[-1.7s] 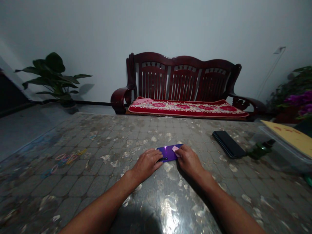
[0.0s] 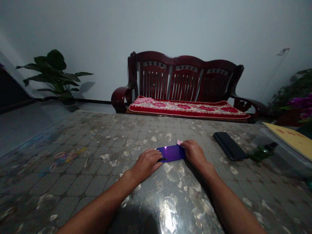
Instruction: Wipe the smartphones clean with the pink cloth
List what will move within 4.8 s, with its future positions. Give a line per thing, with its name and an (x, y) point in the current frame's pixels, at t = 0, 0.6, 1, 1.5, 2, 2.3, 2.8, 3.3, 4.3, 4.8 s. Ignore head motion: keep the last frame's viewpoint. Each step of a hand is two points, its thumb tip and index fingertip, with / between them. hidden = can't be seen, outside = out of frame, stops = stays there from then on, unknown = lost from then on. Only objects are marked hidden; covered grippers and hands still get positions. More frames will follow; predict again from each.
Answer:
small pink cloth: (180, 143) (182, 145) (176, 155) (176, 153) (180, 150) (181, 147) (178, 147) (168, 147) (182, 146) (182, 146)
left hand: (160, 162)/(163, 159) (162, 161)/(163, 160) (161, 161)/(163, 159) (161, 161)/(163, 158) (160, 161)/(164, 158) (160, 161)/(164, 158) (159, 161)/(164, 155) (160, 161)/(164, 149) (164, 163)/(167, 152) (160, 162)/(171, 154)
right hand: (186, 147)/(179, 146) (188, 150)/(182, 150) (181, 160)/(176, 162) (181, 159)/(175, 159) (186, 155)/(179, 154) (186, 154)/(179, 152) (181, 152)/(176, 151) (171, 152)/(169, 152) (187, 152)/(180, 150) (187, 152)/(181, 150)

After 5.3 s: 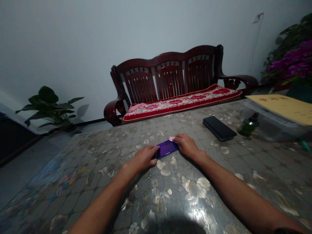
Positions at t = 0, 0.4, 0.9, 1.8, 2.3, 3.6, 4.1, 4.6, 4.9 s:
small pink cloth: (172, 139) (173, 140) (172, 144) (159, 151) (166, 141) (171, 140) (168, 150) (164, 155) (157, 159)
right hand: (177, 142)/(172, 142) (179, 144)/(173, 143) (178, 148)/(173, 148) (163, 153)/(158, 154) (171, 145)/(167, 146) (177, 142)/(171, 143) (174, 150)/(169, 154) (169, 155)/(164, 159) (165, 158)/(159, 163)

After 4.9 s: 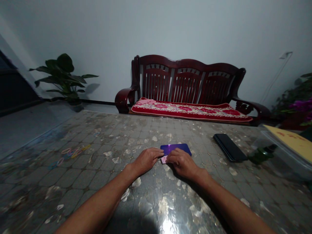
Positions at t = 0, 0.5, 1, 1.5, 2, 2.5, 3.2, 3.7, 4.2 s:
purple smartphone: (175, 148) (173, 149) (168, 152) (173, 151) (174, 151) (174, 151) (168, 152) (176, 148) (171, 152)
small pink cloth: (165, 159) (170, 153) (168, 143) (180, 141) (181, 145) (179, 142) (167, 143) (164, 149) (172, 146)
right hand: (172, 161)/(165, 164) (179, 157)/(170, 156) (172, 147)/(167, 146) (185, 146)/(179, 145) (187, 151)/(181, 149) (182, 146)/(177, 146) (171, 146)/(167, 146) (171, 151)/(165, 151) (177, 149)/(173, 150)

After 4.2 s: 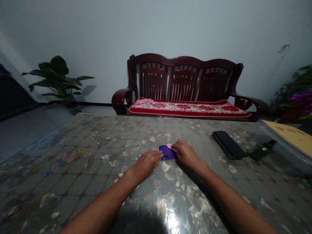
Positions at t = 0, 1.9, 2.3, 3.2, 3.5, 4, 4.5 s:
purple smartphone: (170, 152) (173, 152) (173, 149) (171, 142) (171, 140) (175, 140) (172, 139)
small pink cloth: (170, 146) (177, 144) (178, 140) (178, 138) (178, 137) (183, 135) (183, 138)
left hand: (160, 159)/(164, 157) (159, 159)/(169, 155) (159, 155)/(170, 152) (160, 145)/(162, 145) (159, 141)/(161, 142) (163, 133)/(162, 137) (164, 118)/(165, 127)
right hand: (175, 149)/(171, 150) (182, 147)/(176, 145) (182, 143)/(177, 140) (182, 139)/(178, 138) (183, 141)/(177, 138) (186, 139)/(180, 136) (180, 138)/(177, 137)

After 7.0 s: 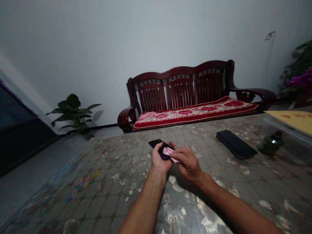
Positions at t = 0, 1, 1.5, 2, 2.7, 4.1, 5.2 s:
purple smartphone: hidden (177, 154) (178, 156) (179, 153) (176, 156) (177, 166) (177, 165)
small pink cloth: (170, 153) (176, 142) (172, 149) (189, 132) (185, 141) (189, 147) hidden
right hand: (177, 159)/(168, 157) (183, 147)/(175, 143) (179, 154)/(171, 152) (193, 136)/(188, 133) (187, 144)/(185, 143) (189, 146)/(186, 143) unknown

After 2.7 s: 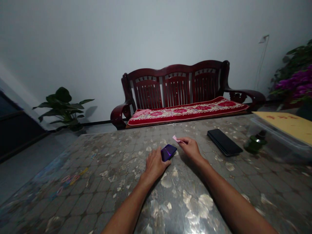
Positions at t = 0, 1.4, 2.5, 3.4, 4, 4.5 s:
purple smartphone: (167, 154) (167, 163) stops
small pink cloth: (176, 139) (179, 145) hidden (172, 146) (167, 151) (164, 150)
left hand: (169, 162)/(162, 148) (162, 164)/(163, 163) (161, 179)/(163, 163) (162, 177)/(167, 169) (166, 180)/(171, 179) (166, 182)/(172, 180)

